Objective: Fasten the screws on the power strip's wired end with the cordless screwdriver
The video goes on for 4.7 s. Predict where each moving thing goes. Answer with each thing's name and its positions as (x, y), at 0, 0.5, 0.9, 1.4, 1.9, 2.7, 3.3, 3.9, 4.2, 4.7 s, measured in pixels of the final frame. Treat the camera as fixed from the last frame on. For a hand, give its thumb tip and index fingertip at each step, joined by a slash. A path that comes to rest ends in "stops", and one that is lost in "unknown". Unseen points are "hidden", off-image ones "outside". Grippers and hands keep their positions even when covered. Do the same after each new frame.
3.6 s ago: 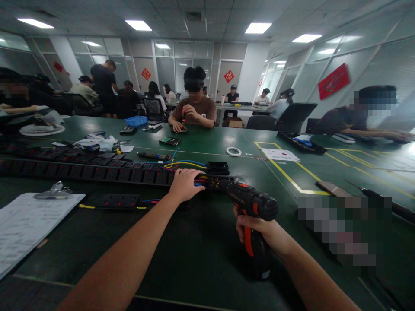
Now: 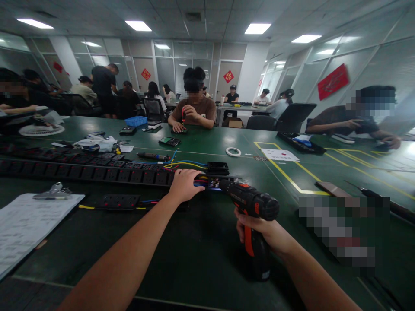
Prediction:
right hand: (238, 217)/(238, 217) (237, 217)/(236, 217) (237, 216)/(231, 212) (237, 217)/(236, 217) stops

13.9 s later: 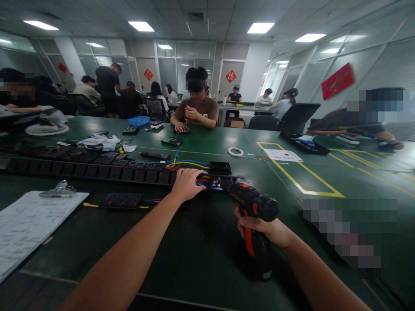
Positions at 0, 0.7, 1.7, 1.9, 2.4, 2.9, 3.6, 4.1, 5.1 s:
right hand: (240, 220)/(240, 218) (239, 221)/(238, 218) (240, 221)/(240, 219) (239, 221)/(239, 218) (239, 221)/(240, 219) (240, 220)/(240, 219) (241, 219)/(228, 210) (240, 222)/(237, 220) (239, 222)/(240, 221)

